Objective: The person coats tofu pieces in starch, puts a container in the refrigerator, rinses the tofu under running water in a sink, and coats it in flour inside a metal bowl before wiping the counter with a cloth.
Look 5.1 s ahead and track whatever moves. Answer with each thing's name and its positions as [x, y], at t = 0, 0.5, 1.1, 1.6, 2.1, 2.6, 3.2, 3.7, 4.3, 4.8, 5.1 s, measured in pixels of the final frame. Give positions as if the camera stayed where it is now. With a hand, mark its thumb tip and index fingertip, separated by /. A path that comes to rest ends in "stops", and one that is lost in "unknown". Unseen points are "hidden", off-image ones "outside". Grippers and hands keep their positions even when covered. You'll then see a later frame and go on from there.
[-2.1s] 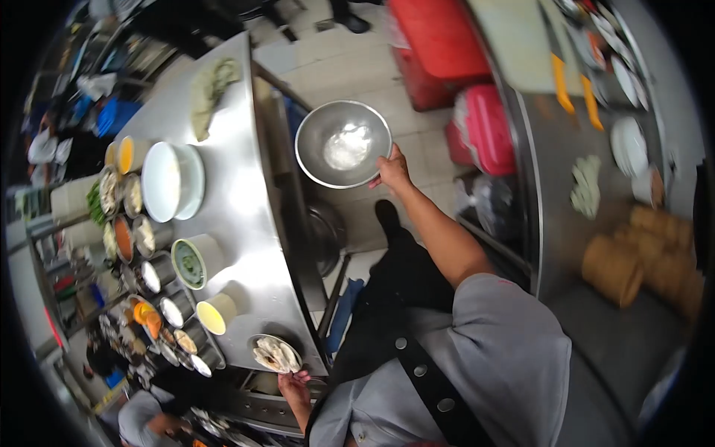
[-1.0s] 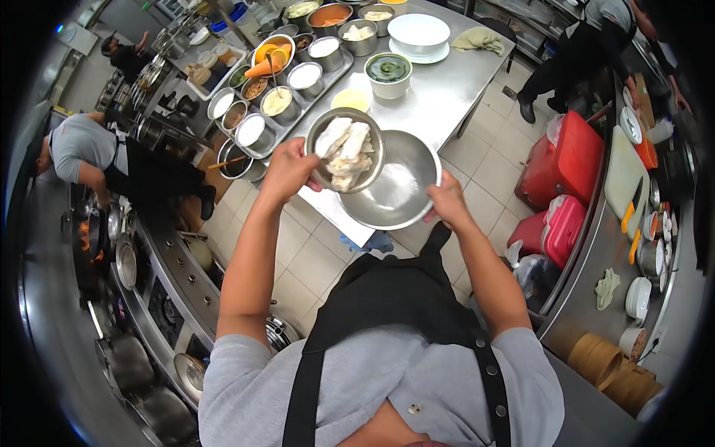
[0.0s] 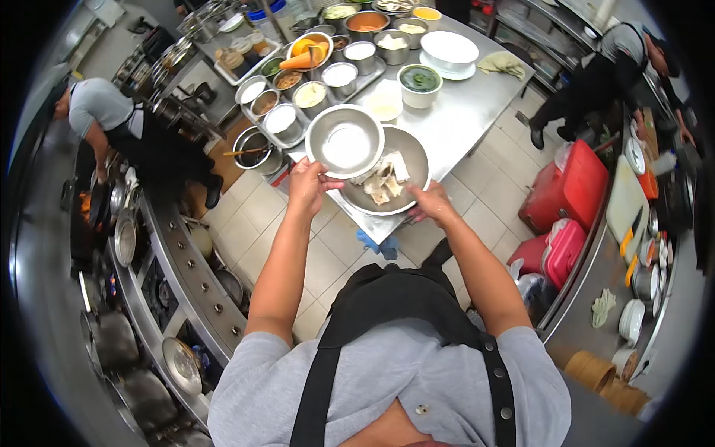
large steel mixing bowl: [389, 171] [512, 207] [606, 273] [607, 272] [607, 272] [607, 272] [607, 272] [607, 271] [654, 223] [658, 256] [649, 270]
small shallow steel bowl: [344, 142] [407, 147] [593, 206] [637, 253] [619, 316] [652, 214] stops
pale green cloth: [602, 307] [602, 307] [602, 307] [599, 322] [605, 316] [580, 344] stops
pile of tofu pieces: [383, 179] [506, 207] [604, 271] [606, 272] [606, 272] [606, 272] [606, 272] [607, 268] [653, 222] [654, 252] [643, 265]
left hand: [325, 165]/[327, 157] [377, 148]/[380, 140] [593, 189]/[592, 192] [646, 238]/[643, 240] [632, 297]/[632, 293] [655, 207]/[652, 206] [637, 228]/[633, 229] [621, 249]/[615, 248] [657, 200]/[654, 204] [659, 232]/[658, 235] [651, 247]/[651, 249]
right hand: [410, 188]/[415, 188] [526, 245]/[520, 242] [599, 295]/[592, 299] [600, 325]/[600, 332] [614, 309]/[621, 308] [630, 295]/[634, 302] [652, 269]/[655, 277] [646, 273]/[648, 276] [655, 280]/[654, 280] [669, 256]/[669, 258] [650, 258]/[647, 286]

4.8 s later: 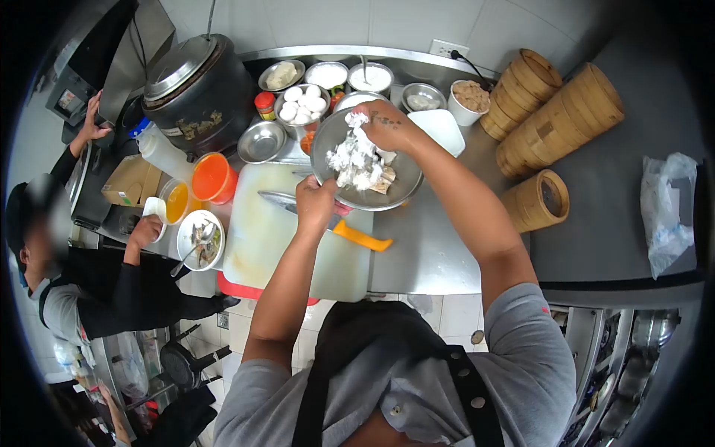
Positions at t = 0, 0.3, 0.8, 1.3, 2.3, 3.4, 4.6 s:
large steel mixing bowl: [366, 156] [416, 189] [444, 229] [461, 243] [359, 155] [329, 124] [289, 174]
pile of tofu pieces: [363, 168] [400, 194] [430, 230] [445, 239] [355, 168] [325, 137] [289, 182]
tofu piece: hidden hidden hidden hidden hidden [337, 116] [353, 113]
left hand: [334, 182]/[337, 180] [394, 218]/[397, 217] [421, 256]/[423, 252] [436, 263]/[437, 261] [322, 180]/[327, 178] [309, 151]/[312, 149] [260, 206]/[265, 201]
right hand: [360, 126]/[353, 114] [396, 194]/[427, 166] [438, 230]/[445, 196] [446, 238]/[447, 209] [369, 122]/[362, 117] [336, 126]/[344, 112] [361, 115]/[358, 110]

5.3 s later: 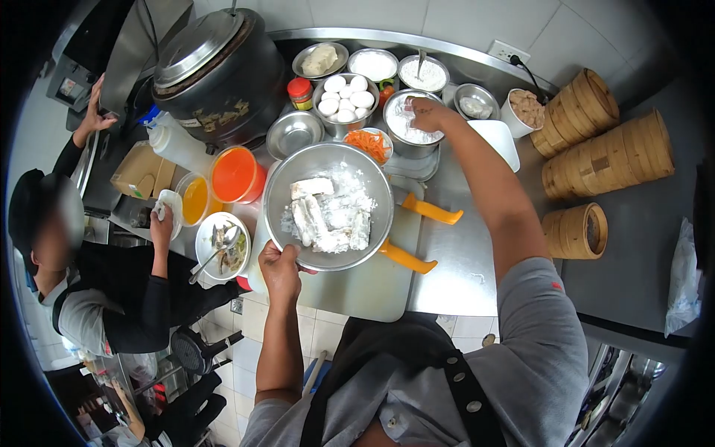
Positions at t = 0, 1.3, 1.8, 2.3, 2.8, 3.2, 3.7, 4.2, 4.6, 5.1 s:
large steel mixing bowl: [328, 207] [347, 190] [380, 162] [390, 185] [376, 177] [348, 188] [344, 191] [344, 192] [345, 191] [357, 183]
pile of tofu pieces: [328, 215] [345, 201] [378, 172] [385, 197] [375, 190] [346, 201] [343, 205] [343, 207] [345, 206] [355, 197]
tofu piece: [410, 115] [404, 117] [420, 90] [373, 158] hidden hidden hidden hidden hidden hidden
tofu piece: hidden hidden hidden hidden [388, 110] [405, 116] stops
left hand: [294, 246]/[297, 239] [308, 226]/[312, 222] [344, 193]/[349, 187] [353, 211]/[357, 209] [338, 201]/[344, 198] [311, 218]/[317, 213] [306, 224]/[312, 218] [306, 226]/[313, 219] [307, 225]/[313, 220] [316, 214]/[323, 207]
right hand: [417, 120]/[414, 113] [412, 123]/[409, 115] [422, 106]/[416, 79] [387, 173]/[370, 145] [393, 124]/[396, 99] [410, 116]/[414, 111] [411, 125]/[409, 114] [410, 122]/[407, 114] [415, 127]/[411, 119] [411, 119]/[407, 113]

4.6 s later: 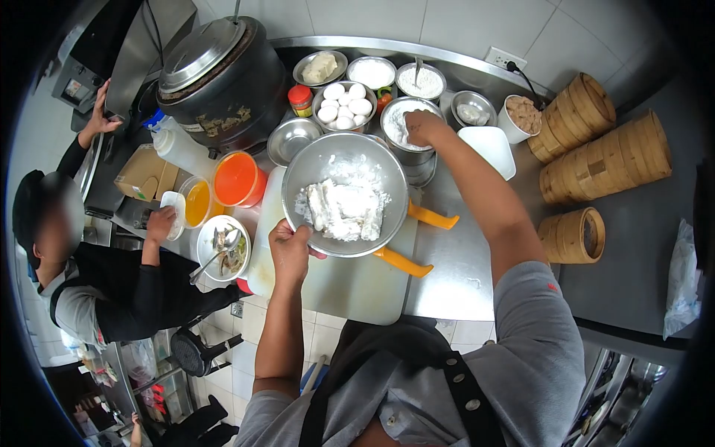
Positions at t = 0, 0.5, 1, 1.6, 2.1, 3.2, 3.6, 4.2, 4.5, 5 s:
large steel mixing bowl: [344, 194] [355, 186] [387, 164] [396, 183] [359, 179] [342, 189] [353, 184] [383, 163] [398, 169] [392, 168]
pile of tofu pieces: [344, 209] [354, 200] [385, 180] [383, 201] [362, 192] [348, 199] [358, 196] [387, 174] stops
tofu piece: [402, 123] [401, 123] [406, 110] [361, 186] hidden hidden hidden hidden hidden hidden
tofu piece: hidden hidden hidden hidden [414, 89] [399, 124] [401, 122] [399, 111] hidden hidden
left hand: [307, 227]/[313, 222] [316, 215]/[323, 210] [351, 192]/[355, 187] [365, 208]/[367, 211] [330, 212]/[334, 205] [305, 222]/[312, 217] [315, 216]/[321, 211] [349, 190]/[353, 188] [375, 198]/[376, 200] [367, 199]/[369, 198]
right hand: [414, 133]/[409, 125] [410, 125]/[406, 119] [415, 123]/[404, 102] [365, 203]/[372, 180] [404, 103]/[416, 95] [411, 133]/[410, 128] [407, 130]/[410, 122] [404, 124]/[404, 106] [393, 180]/[397, 172] [370, 177]/[391, 156]

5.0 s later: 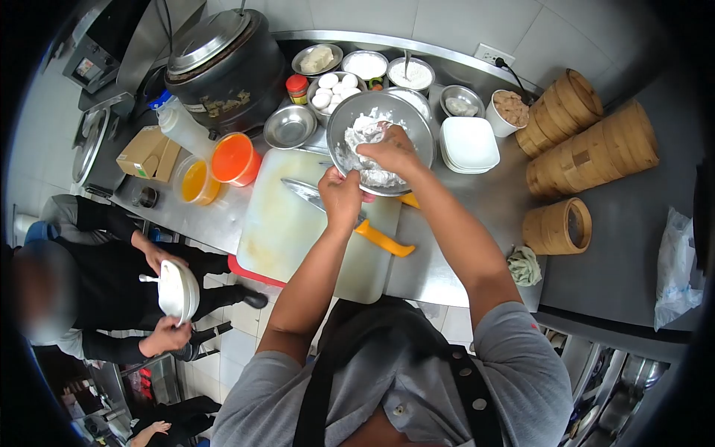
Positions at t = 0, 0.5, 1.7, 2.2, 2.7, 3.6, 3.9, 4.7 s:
large steel mixing bowl: [380, 143] [320, 147] [274, 197] [265, 199] [286, 190] [290, 179] [283, 190] [266, 210]
pile of tofu pieces: [372, 151] [324, 152] [276, 204] [267, 206] [293, 194] [296, 188] [287, 200] [259, 218]
left hand: [356, 170]/[358, 170] [296, 180]/[298, 175] [265, 224]/[269, 221] [254, 230]/[256, 227] [261, 237]/[265, 232] [253, 221]/[261, 215] [249, 226]/[257, 220] [241, 243]/[244, 241]
right hand: [359, 150]/[380, 135] [395, 114]/[405, 105] [423, 106]/[418, 86] [411, 94]/[401, 77] [411, 102]/[409, 92] [398, 118]/[401, 111] [388, 108]/[399, 101] [286, 246]/[265, 236]

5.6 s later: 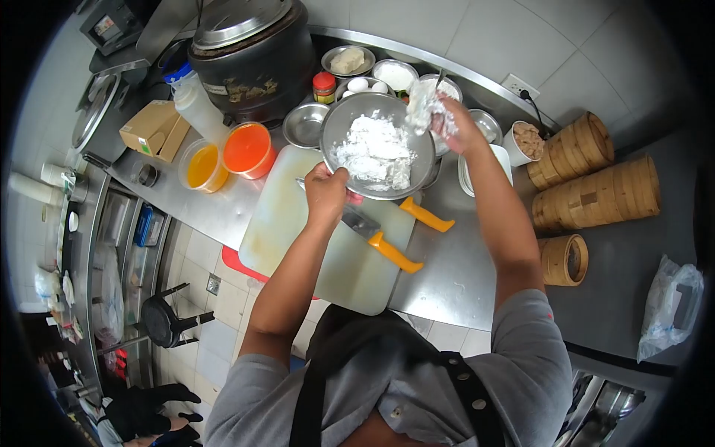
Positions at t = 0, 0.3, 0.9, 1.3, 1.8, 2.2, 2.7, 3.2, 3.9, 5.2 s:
large steel mixing bowl: [378, 146] [370, 141] [370, 137] [370, 138] [382, 134] [415, 120] [409, 124] [395, 129] [346, 145] [374, 140]
pile of tofu pieces: [375, 153] [372, 147] [370, 143] [371, 144] [383, 141] [414, 127] [402, 130] [396, 135] [349, 150] [375, 145]
tofu piece: [420, 108] [428, 120] [430, 118] [426, 122] [427, 119] [426, 89] hidden hidden hidden hidden
tofu piece: hidden hidden hidden hidden hidden hidden hidden [448, 97] [429, 125] [425, 121]
left hand: [345, 171]/[349, 168] [339, 167]/[343, 164] [336, 163]/[338, 158] [337, 164]/[342, 161] [351, 155]/[355, 153] [388, 138]/[390, 138] [387, 149]/[388, 148] [367, 153]/[368, 151] [315, 176]/[314, 170] [339, 164]/[344, 158]
right hand: [433, 102]/[422, 93] [431, 126]/[438, 118] [434, 125]/[434, 117] [429, 130]/[433, 120] [431, 126]/[432, 115] [427, 101]/[427, 81] [425, 150]/[424, 128] [453, 101]/[457, 94] [438, 134]/[429, 119] [427, 123]/[429, 118]

